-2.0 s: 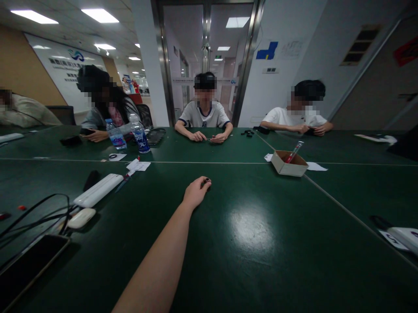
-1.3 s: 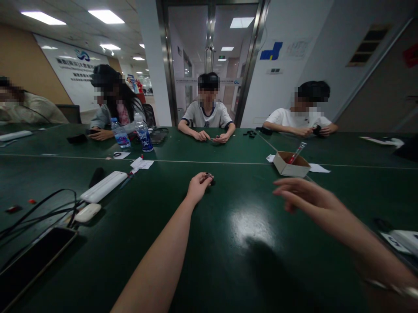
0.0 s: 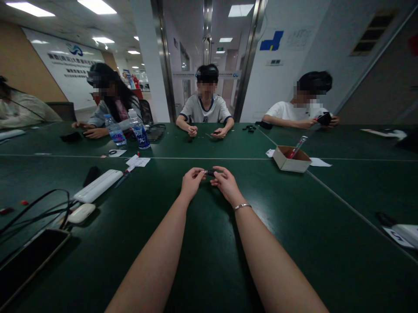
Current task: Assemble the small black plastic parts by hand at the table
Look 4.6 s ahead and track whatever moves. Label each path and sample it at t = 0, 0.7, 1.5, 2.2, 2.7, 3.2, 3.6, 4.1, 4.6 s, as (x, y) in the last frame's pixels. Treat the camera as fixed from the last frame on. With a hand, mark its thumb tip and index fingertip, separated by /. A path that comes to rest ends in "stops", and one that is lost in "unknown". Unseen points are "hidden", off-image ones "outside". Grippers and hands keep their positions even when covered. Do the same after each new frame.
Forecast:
left hand: (205, 172)/(204, 171) (206, 172)/(205, 173) (204, 170)/(202, 179) (203, 169)/(200, 182) (202, 170)/(200, 182) (204, 173)/(204, 171) stops

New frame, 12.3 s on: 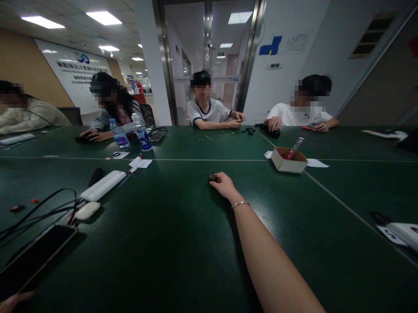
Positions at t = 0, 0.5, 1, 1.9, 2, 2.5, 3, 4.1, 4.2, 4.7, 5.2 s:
small black plastic part with silver tip: (214, 178) (213, 178) (212, 176) (207, 176) stops
right hand: (211, 183)/(210, 179) (211, 182)/(210, 178) (208, 180)/(207, 175) (211, 179)/(208, 174) (211, 178)/(209, 172) stops

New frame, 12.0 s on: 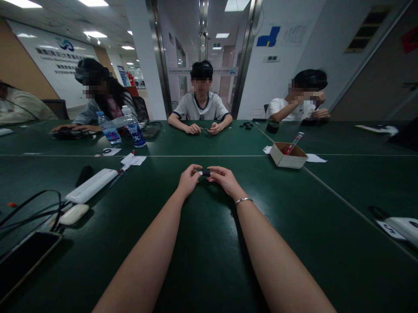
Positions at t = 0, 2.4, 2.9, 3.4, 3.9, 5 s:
left hand: (199, 173)/(202, 169) (207, 180)/(206, 178) (208, 181)/(208, 178) (206, 178)/(206, 176) (203, 173)/(203, 169) (203, 175)/(201, 172)

